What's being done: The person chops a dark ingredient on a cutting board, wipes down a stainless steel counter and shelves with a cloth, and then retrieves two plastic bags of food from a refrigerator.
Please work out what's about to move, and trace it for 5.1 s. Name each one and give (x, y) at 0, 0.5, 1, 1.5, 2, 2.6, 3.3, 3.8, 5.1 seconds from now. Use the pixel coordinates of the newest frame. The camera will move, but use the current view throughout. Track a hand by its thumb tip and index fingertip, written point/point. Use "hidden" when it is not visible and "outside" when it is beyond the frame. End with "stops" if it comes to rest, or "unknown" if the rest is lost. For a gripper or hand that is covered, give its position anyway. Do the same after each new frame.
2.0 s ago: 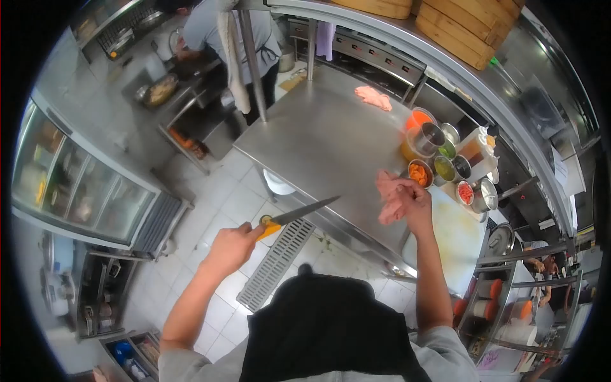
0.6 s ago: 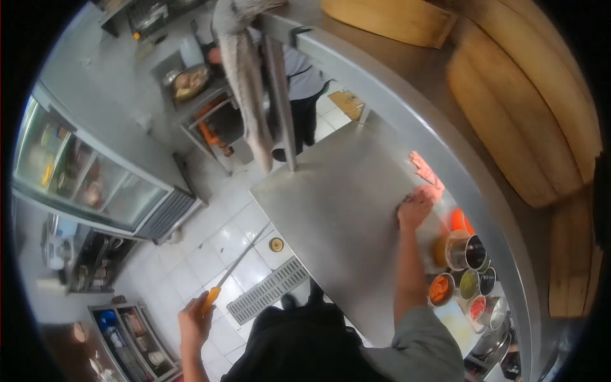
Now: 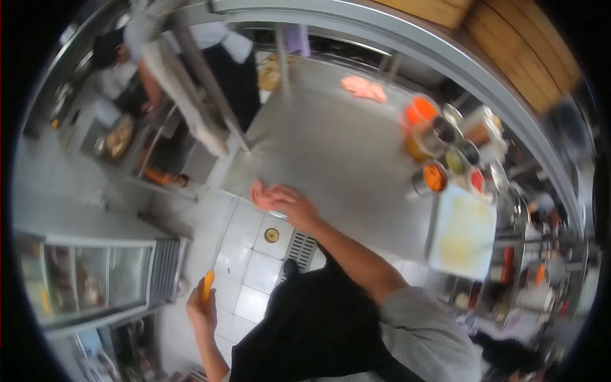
yellow-handled knife: (216, 260) (274, 240) (388, 242) (458, 238) (459, 230) (445, 256) (445, 256) (445, 256) hidden
pink cleaning cloth: (267, 196) (425, 316) (483, 236) (483, 245) (475, 248) (399, 296) (434, 238) (374, 226) (372, 243)
left hand: (211, 292)/(203, 279) (251, 262)/(251, 247) (364, 268)/(364, 251) (442, 262)/(452, 247) (447, 255)/(454, 240) (344, 237)/(363, 222) (293, 196)/(305, 183) (331, 225)/(357, 227) (337, 221)/(343, 209)
right hand: (288, 208)/(277, 204) (432, 308)/(431, 309) (486, 256)/(492, 252) (459, 288)/(464, 283) (466, 260)/(469, 256) (407, 300)/(406, 294) (430, 233)/(440, 232) (363, 230)/(371, 225) (375, 237)/(375, 235)

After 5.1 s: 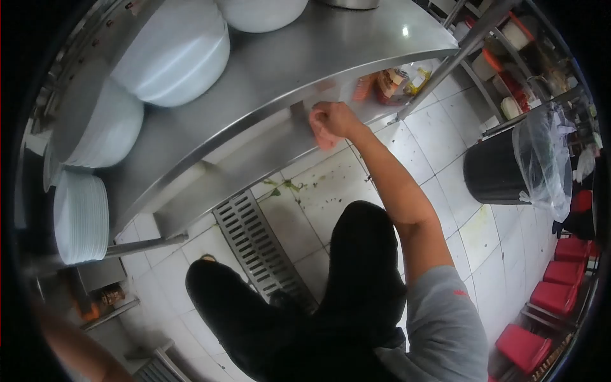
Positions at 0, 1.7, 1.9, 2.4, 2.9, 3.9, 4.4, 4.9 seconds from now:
pink cleaning cloth: (323, 128) (197, 194) (157, 220) (327, 127) (170, 217) (173, 134) (415, 56) (396, 59)
right hand: (315, 115)/(313, 113) (199, 220)/(190, 207) (168, 240)/(158, 232) (341, 147)/(331, 131) (186, 232)/(175, 225) (182, 182)/(161, 163) (407, 48)/(398, 43) (396, 45)/(385, 36)

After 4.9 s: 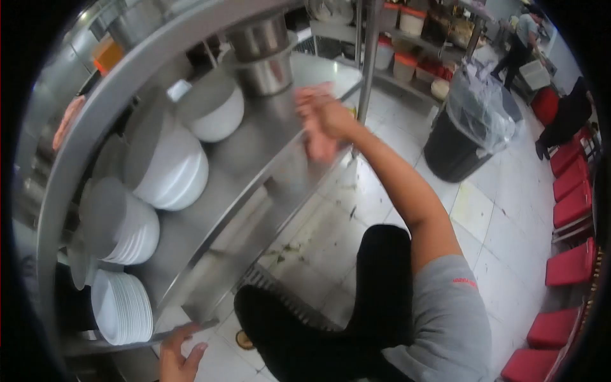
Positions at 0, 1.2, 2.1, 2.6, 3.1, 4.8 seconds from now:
pink cleaning cloth: (315, 119) (313, 81) (294, 152) (302, 97) (331, 73) (365, 120)
left hand: (198, 345)/(195, 330) (255, 194)/(254, 149) (261, 191)/(256, 150) (260, 188)/(256, 149) (257, 191)/(250, 152) (253, 194)/(246, 151)
right hand: (311, 109)/(303, 106) (311, 74)/(309, 68) (292, 124)/(287, 121) (295, 115)/(291, 97) (323, 90)/(318, 81) (362, 115)/(358, 110)

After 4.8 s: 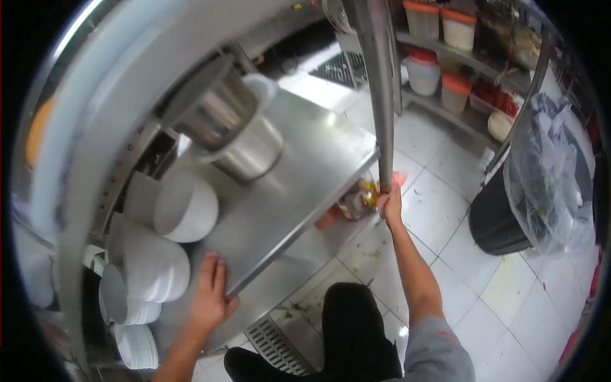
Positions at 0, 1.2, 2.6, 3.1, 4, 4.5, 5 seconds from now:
pink cleaning cloth: (394, 184) (114, 299) (79, 370) (37, 282) hidden (57, 328) (63, 331)
left hand: (232, 299)/(219, 262) (247, 285)/(235, 260) outside unknown

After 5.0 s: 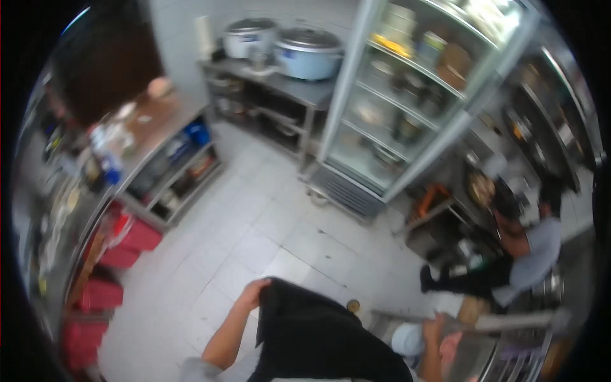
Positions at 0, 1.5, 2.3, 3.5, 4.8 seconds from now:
glass refrigerator door: (411, 91) (408, 117) (417, 110) (231, 97) (312, 67)
large clear plastic bag of meat: (375, 115) (375, 115) (375, 115) (365, 107) (388, 172)
left hand: (272, 283)/(275, 285) (499, 238)/(504, 229) (360, 220)/(356, 192) (206, 151)/(195, 147) (355, 146)/(354, 154)
right hand: (425, 320)/(434, 312) (472, 91)/(481, 96) (445, 123)/(465, 126) (360, 114)/(365, 103) (398, 180)/(396, 179)

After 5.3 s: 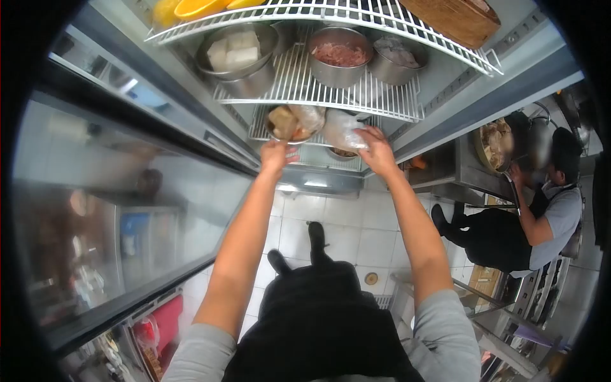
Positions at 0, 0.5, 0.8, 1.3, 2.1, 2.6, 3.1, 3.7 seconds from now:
large clear plastic bag of meat: (346, 131) (358, 136) stops
small clear plastic bag of food: (308, 117) (308, 120) (311, 121) (360, 205) (378, 259) (366, 277) (375, 311) outside
wrapped brown piece of food: (283, 121) (283, 121) (283, 121) (283, 121) (277, 113) (282, 115) (311, 164) (429, 348)
left hand: (286, 138)/(284, 139) (284, 133)/(283, 134) (277, 140)/(278, 138) (267, 140)/(263, 138) (289, 118)/(290, 106) (289, 118)/(289, 108) (302, 166)/(316, 143) (435, 345)/(440, 338)
right hand: (361, 150)/(358, 130) (303, 135)/(319, 105) (298, 127)/(317, 109) (377, 200)/(358, 187) (384, 259)/(379, 240) (379, 281)/(368, 259) (388, 320)/(383, 297) outside

